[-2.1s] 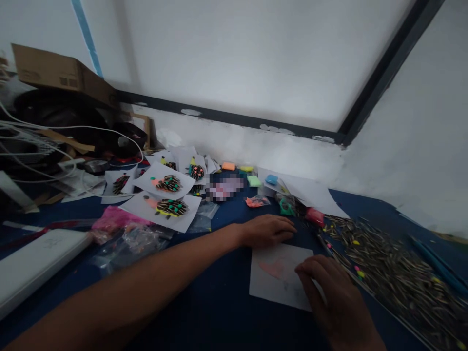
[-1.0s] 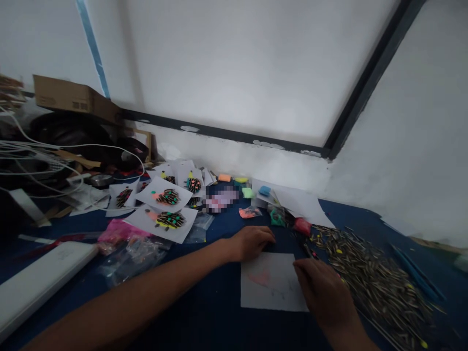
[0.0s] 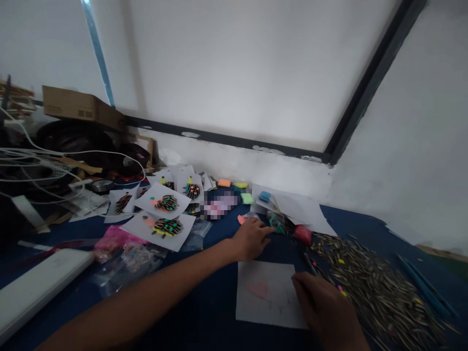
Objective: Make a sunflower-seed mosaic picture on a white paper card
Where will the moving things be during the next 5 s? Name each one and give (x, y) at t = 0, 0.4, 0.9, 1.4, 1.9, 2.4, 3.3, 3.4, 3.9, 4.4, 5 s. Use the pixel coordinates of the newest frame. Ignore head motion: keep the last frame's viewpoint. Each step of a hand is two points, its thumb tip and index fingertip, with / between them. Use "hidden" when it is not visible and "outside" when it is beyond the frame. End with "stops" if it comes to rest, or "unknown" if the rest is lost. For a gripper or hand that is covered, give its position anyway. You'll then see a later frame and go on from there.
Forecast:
small plastic bag of green clay: (278, 224) (279, 229) (275, 234) (262, 221) stops
small plastic bag of black clay: (289, 225) (289, 225) (289, 225) (289, 225) (280, 219) (277, 237) (278, 248) (275, 246) (274, 246) (275, 250) (276, 253)
left hand: (269, 238)/(274, 230) (271, 230)/(275, 232) (270, 233)/(273, 229) (264, 225)/(276, 216) (268, 219)/(272, 220) (269, 225)/(276, 229) (280, 232)/(275, 235) (278, 232)/(274, 233) (278, 231)/(275, 235) (279, 238)/(279, 240) (281, 241)/(280, 245)
right hand: (298, 278)/(292, 283) (298, 278)/(292, 284) (299, 275)/(296, 284) (297, 277)/(295, 286) (297, 279)/(295, 287) (298, 277)/(295, 287) (287, 256)/(286, 266) (285, 252)/(284, 261) (284, 251)/(282, 257) (283, 256)/(283, 266) (286, 261)/(283, 261)

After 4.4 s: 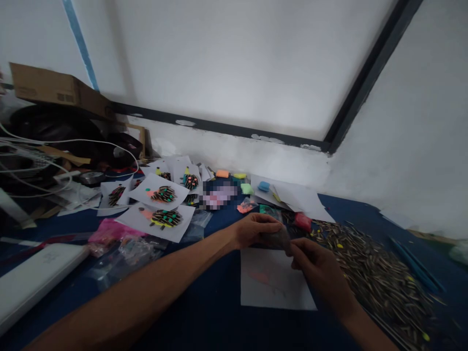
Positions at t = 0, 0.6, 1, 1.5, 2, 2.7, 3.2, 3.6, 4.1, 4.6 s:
small plastic bag of black clay: (279, 238) (280, 241) (281, 239) (284, 241) (282, 240) (280, 240) (273, 230) (272, 231) (271, 230) (269, 227)
tiny black clay ball (eye): hidden hidden hidden hidden hidden (304, 231) (284, 251) (284, 255) (285, 252) (281, 251)
left hand: (283, 226)/(282, 228) (286, 229)/(284, 233) (287, 236)/(287, 233) (290, 244)/(287, 236) (289, 239)/(285, 235) (289, 240)/(284, 236) (280, 226)/(276, 223) (280, 226)/(277, 224) (278, 226)/(275, 222) (276, 221)/(274, 219)
right hand: (288, 244)/(288, 253) (291, 248)/(287, 249) (292, 249)/(287, 252) (296, 248)/(296, 246) (294, 249)/(290, 248) (305, 240)/(301, 237) (286, 247)/(284, 255) (286, 253)/(285, 262) (284, 249)/(288, 266) (282, 252)/(280, 258)

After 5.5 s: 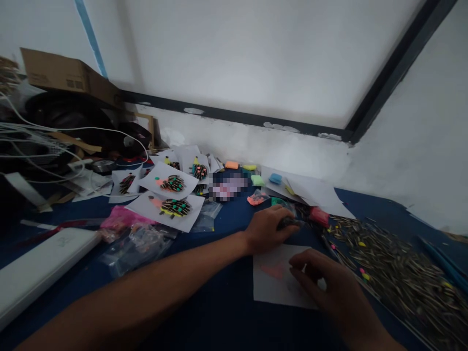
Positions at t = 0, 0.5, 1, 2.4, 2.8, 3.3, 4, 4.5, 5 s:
small plastic bag of black clay: (290, 223) (289, 223) (288, 223) (286, 223) (286, 223) (286, 223) (288, 223) (303, 231) (303, 235)
tiny black clay ball (eye): (290, 265) (287, 264) (281, 267) (275, 268) (275, 267) (276, 267) stops
left hand: (298, 229)/(295, 222) (297, 229)/(294, 222) (297, 229)/(294, 223) (296, 229)/(293, 222) (296, 229)/(293, 222) (295, 229)/(293, 223) (296, 227)/(297, 222) (310, 230)/(308, 230) (311, 230)/(308, 230)
right hand: (296, 265)/(292, 272) (294, 266)/(285, 267) (288, 266)/(281, 270) (289, 271)/(276, 269) (291, 273)/(275, 267) (292, 274)/(275, 267) (301, 258)/(293, 258) (316, 246)/(310, 245) (312, 249)/(308, 246)

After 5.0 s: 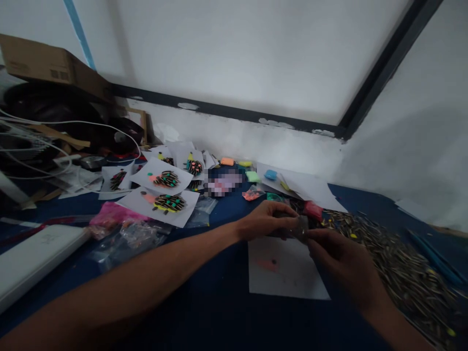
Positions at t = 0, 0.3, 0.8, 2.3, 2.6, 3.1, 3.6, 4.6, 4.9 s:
small plastic bag of black clay: (298, 227) (300, 229) (300, 230) (300, 230) (300, 230) (299, 230) (296, 234) (286, 226) (280, 218)
left hand: (305, 222)/(303, 222) (302, 225)/(308, 221) (306, 225)/(304, 226) (309, 236)/(308, 233) (309, 236)/(305, 234) (307, 235)/(303, 233) (306, 242)/(301, 233) (297, 224)/(290, 218) (291, 223)/(287, 213)
right hand: (306, 240)/(303, 237) (311, 238)/(315, 240) (308, 239)/(312, 234) (310, 242)/(306, 237) (313, 241)/(305, 240) (312, 243)/(303, 241) (309, 244)/(305, 247) (310, 239)/(310, 251) (303, 243)/(307, 253)

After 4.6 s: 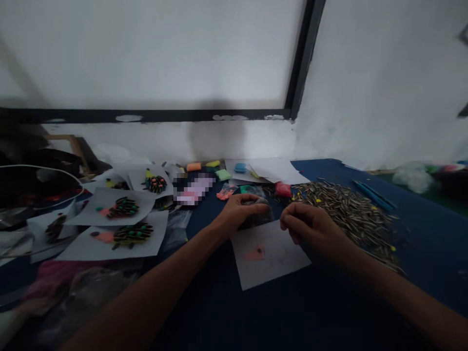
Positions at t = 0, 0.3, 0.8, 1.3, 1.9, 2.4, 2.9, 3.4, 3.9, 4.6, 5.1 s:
small plastic bag of black clay: (261, 212) (255, 207) (238, 210) (238, 210) (238, 210) (238, 210) hidden hidden hidden hidden hidden
tiny black clay ball (nose): (282, 222) (279, 224) (279, 216) (284, 212) (288, 215) (287, 214) (282, 207) (290, 213) (287, 213) (286, 214) (283, 221)
left hand: (270, 206)/(264, 203) (266, 207)/(261, 199) (261, 199)/(264, 199) (284, 208)/(284, 220) (296, 218)/(290, 221) (295, 219)/(288, 219) (287, 204)/(287, 214) (295, 211)/(293, 221) (298, 211)/(292, 229) (292, 213)/(290, 226) (290, 217)/(285, 219)
right hand: (282, 217)/(285, 227) (277, 223)/(283, 230) (280, 221)/(277, 218) (283, 215)/(283, 215) (283, 220)/(290, 218) (282, 222)/(286, 214) (282, 221)/(282, 206) (286, 220)/(296, 214) (288, 218)/(291, 221) (286, 217)/(287, 220) (285, 221)/(289, 216)

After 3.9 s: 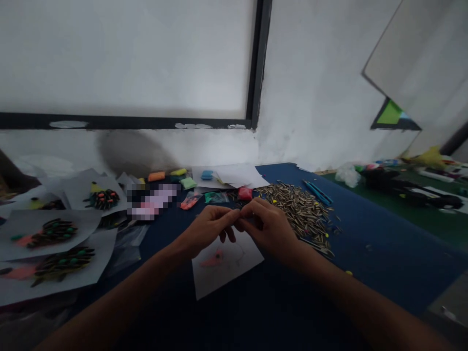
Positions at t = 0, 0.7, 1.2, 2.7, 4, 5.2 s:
tiny black clay ball (nose): (239, 214) (240, 216) (238, 222) (222, 249) (206, 257) (205, 259)
left hand: (246, 212)/(244, 229) (243, 214)/(243, 227) (241, 218)/(239, 220) (220, 230)/(229, 229) (217, 237)/(230, 233) (215, 236)/(231, 231)
right hand: (241, 219)/(243, 221) (240, 219)/(241, 221) (239, 223)/(243, 218) (224, 248)/(221, 253) (209, 252)/(209, 262) (214, 260)/(207, 266)

